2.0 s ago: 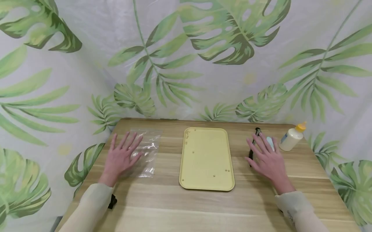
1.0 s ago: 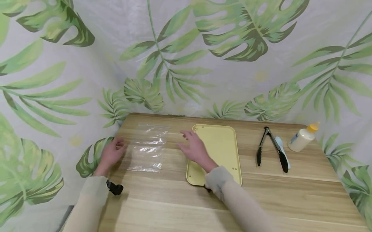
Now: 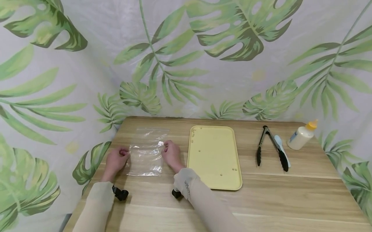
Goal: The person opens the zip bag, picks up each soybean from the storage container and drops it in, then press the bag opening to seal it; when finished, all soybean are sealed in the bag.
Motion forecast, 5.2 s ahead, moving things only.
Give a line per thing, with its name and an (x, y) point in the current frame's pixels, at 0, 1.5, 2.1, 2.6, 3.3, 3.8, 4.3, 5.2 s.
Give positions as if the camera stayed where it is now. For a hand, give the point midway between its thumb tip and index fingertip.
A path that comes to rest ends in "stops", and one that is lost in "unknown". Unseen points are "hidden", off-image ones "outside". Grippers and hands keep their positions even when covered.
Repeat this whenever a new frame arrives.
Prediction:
clear plastic zip bag: (147, 152) (167, 158) (185, 154) (204, 149) (200, 171) (200, 167) (198, 172) (201, 158)
left hand: (123, 151) (143, 147) (171, 141) (180, 137) (192, 147) (187, 140) (203, 152) (202, 153)
right hand: (157, 148) (174, 142) (196, 156) (219, 144) (212, 148) (213, 147) (206, 152) (201, 156)

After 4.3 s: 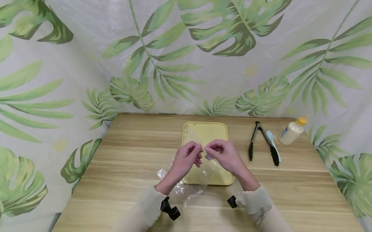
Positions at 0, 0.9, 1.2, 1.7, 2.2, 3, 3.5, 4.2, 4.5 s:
clear plastic zip bag: (191, 169) (193, 154) (194, 153) (197, 153) (195, 151) (195, 150) (199, 151) (192, 150) (189, 149)
left hand: (195, 148) (195, 150) (194, 149) (193, 149) (195, 151) (195, 153) (180, 150) stops
right hand: (198, 149) (194, 153) (194, 151) (197, 150) (196, 151) (199, 151) (210, 146) (203, 145) (195, 145)

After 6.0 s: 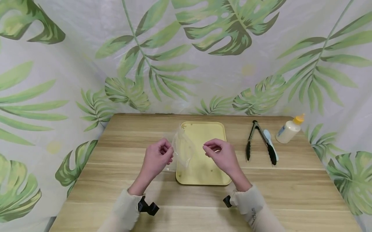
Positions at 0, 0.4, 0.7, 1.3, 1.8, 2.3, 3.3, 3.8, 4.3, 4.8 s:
soybean: hidden (226, 164) (226, 164) (226, 164) (226, 163) (226, 164) (224, 164) (222, 160) (215, 157) (202, 154)
left hand: (165, 150) (163, 150) (163, 151) (165, 151) (166, 151) (166, 151) (166, 151) (167, 151) (170, 153) (172, 155)
right hand: (196, 146) (207, 144) (213, 149) (217, 162) (219, 163) (219, 163) (218, 164) (215, 161) (209, 157) (196, 154)

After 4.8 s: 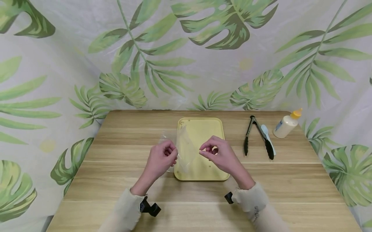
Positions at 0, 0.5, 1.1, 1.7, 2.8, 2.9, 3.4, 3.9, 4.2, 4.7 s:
soybean: (199, 151) (189, 151) hidden hidden hidden hidden hidden hidden hidden hidden
soybean: (210, 166) (210, 166) (210, 166) (210, 166) (210, 166) (210, 166) (210, 167) (210, 166) (210, 164) (209, 154)
right hand: (194, 151) (184, 151) (184, 150) (196, 149) (203, 165) (203, 165) (203, 166) (204, 165) (204, 163) (203, 154)

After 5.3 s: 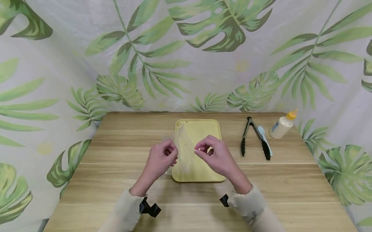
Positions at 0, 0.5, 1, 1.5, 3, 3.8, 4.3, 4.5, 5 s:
soybean: hidden hidden hidden (219, 160) (218, 161) (215, 150) (207, 147) (202, 148) (186, 151)
right hand: (189, 150) (183, 150) (189, 149) (207, 151) (212, 160) (208, 151) (200, 148) (195, 149) (181, 151)

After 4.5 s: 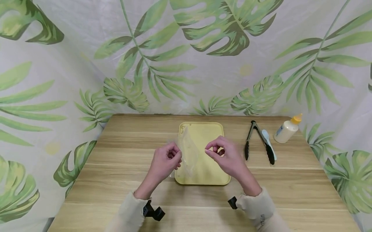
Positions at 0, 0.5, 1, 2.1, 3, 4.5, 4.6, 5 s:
clear plastic zip bag: (187, 153) (186, 154) (185, 153) (171, 146) (157, 140) (171, 145) (171, 145) (172, 147)
soybean: (205, 150) (190, 153) hidden hidden hidden hidden hidden hidden
soybean: hidden hidden hidden (188, 147) (188, 147) (189, 138) (188, 138) (182, 144)
left hand: (174, 154) (175, 154) (174, 153) (157, 147) (142, 138) (156, 145) (156, 145) (158, 146)
right hand: (198, 151) (185, 153) (185, 151) (185, 144) (182, 147) (184, 139) (183, 139) (176, 144)

